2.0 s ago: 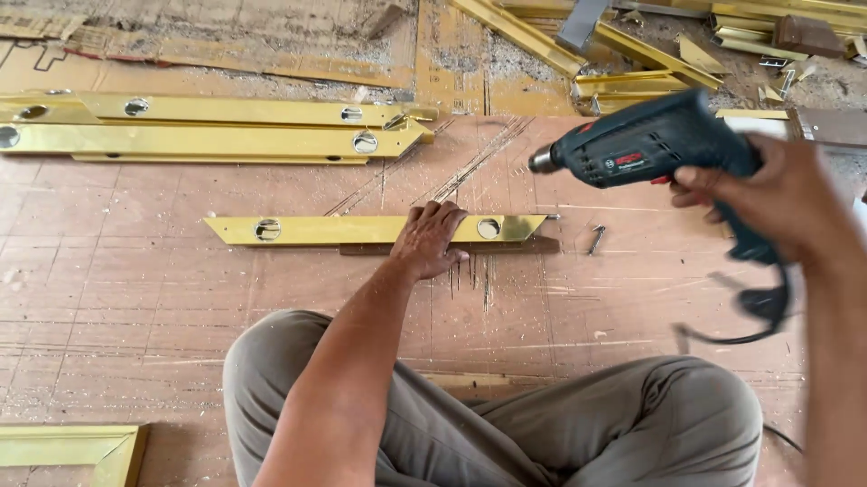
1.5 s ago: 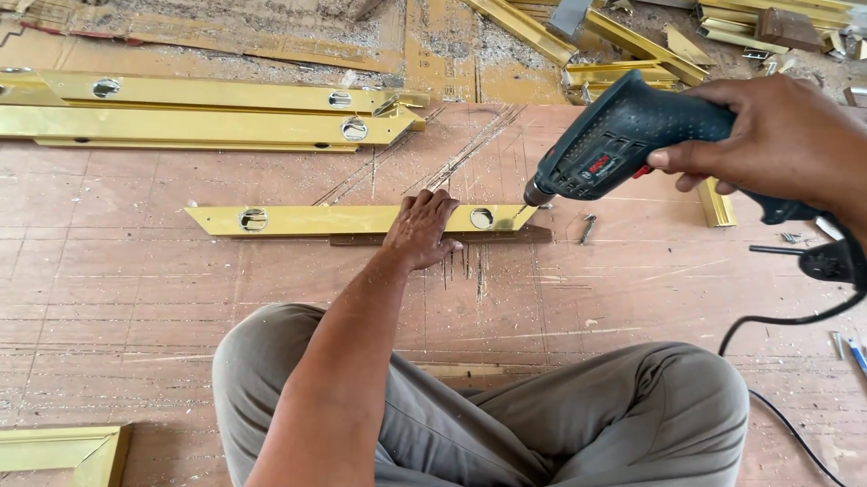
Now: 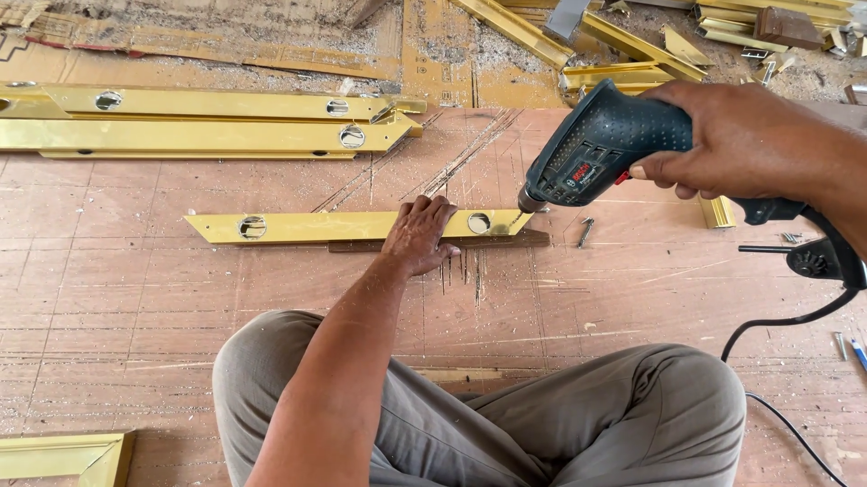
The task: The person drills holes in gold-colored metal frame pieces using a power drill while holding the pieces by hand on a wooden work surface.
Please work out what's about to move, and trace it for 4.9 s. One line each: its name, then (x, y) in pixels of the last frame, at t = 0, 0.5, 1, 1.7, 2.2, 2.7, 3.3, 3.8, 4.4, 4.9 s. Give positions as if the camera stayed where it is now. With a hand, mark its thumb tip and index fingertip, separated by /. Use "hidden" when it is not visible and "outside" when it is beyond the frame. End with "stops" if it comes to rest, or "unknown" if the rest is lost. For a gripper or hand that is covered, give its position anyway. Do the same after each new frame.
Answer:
dark teal power drill: (623, 141) (621, 143) (613, 145) (609, 147) (609, 148) (610, 145) (611, 149) (642, 126) (583, 175) (589, 187)
short gold frame piece: (360, 226) (358, 227) (356, 228) (357, 231) (358, 232) (357, 229) (360, 230) (362, 224) (367, 230) (389, 234)
left hand: (457, 257)/(452, 207) (455, 257)/(450, 208) (453, 259)/(448, 209) (453, 261)/(448, 211) (453, 260)/(448, 210) (455, 259)/(448, 209) (451, 256)/(449, 209) (454, 254)/(449, 207) (446, 259)/(441, 210) (417, 251)/(427, 222)
right hand: (645, 174)/(650, 122) (646, 182)/(661, 121) (641, 182)/(655, 122) (637, 186)/(650, 128) (639, 184)/(652, 132) (640, 184)/(652, 131) (647, 180)/(650, 125) (679, 158)/(656, 158) (608, 195)/(592, 195) (610, 209)/(607, 212)

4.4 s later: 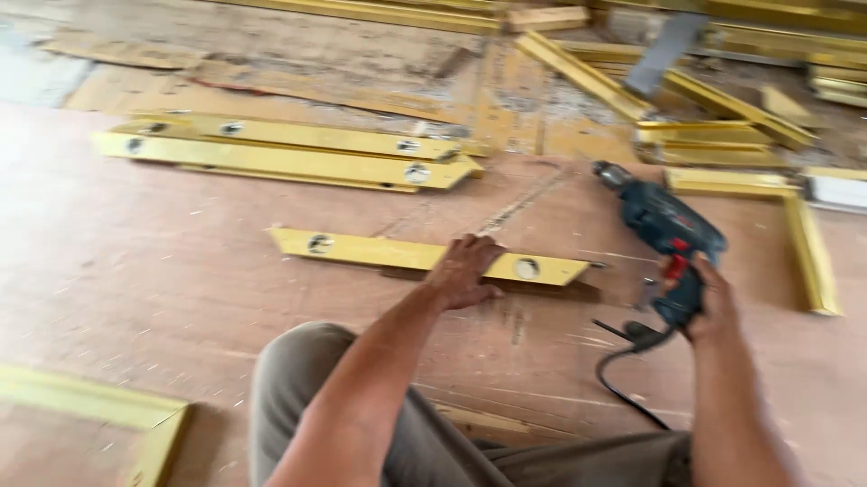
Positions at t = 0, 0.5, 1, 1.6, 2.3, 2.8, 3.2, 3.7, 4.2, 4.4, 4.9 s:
dark teal power drill: (669, 227) (674, 245) (638, 207) stops
short gold frame piece: (428, 257) (452, 261) (348, 154) (323, 146) hidden hidden hidden hidden hidden hidden (327, 125)
long gold frame piece: hidden hidden hidden hidden outside outside outside outside outside outside (50, 269)
left hand: (500, 296)/(503, 247) (475, 284)/(489, 256) (403, 155)/(405, 143) (364, 162)/(353, 139) outside outside outside outside (68, 247)/(48, 230) (173, 235)/(132, 197) (262, 214)/(262, 175)
right hand: (697, 253)/(678, 250) (698, 269)/(696, 271) (642, 245)/(648, 247) (362, 205)/(370, 194) outside outside outside outside outside (15, 374)/(12, 381) (155, 245)/(155, 247)

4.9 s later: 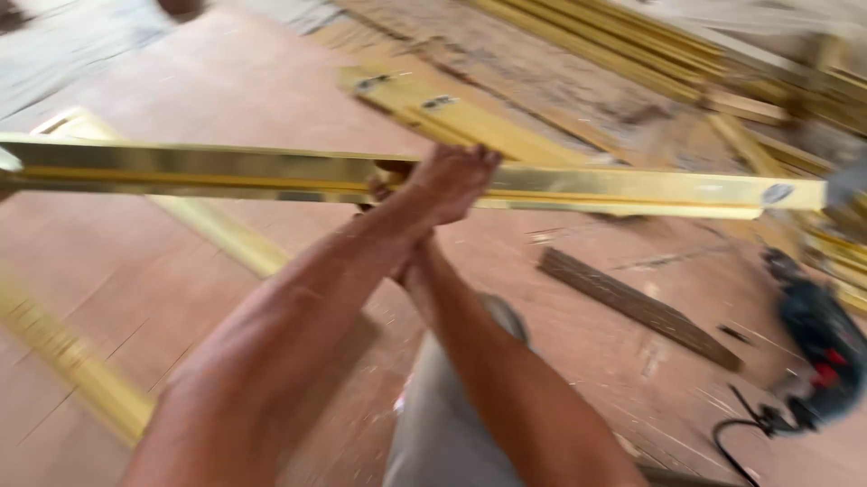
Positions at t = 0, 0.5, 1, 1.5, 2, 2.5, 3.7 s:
long gold frame piece: (413, 179) (473, 156) (428, 134) (416, 123) (424, 123) (439, 116) (520, 129)
long gold frame piece: hidden hidden hidden hidden hidden (383, 151) (432, 129)
left hand: (466, 192)/(485, 159) (452, 192)/(485, 162) (420, 173)/(438, 156) (390, 185)/(405, 152) (433, 190)/(443, 169) (435, 163)/(443, 152) (527, 143)/(521, 137)
right hand: (395, 185)/(383, 186) (418, 188)/(415, 189) (397, 176)/(406, 177) (390, 179)/(397, 175) (583, 221)/(592, 228) (611, 312)/(638, 289) (710, 240)/(751, 207)

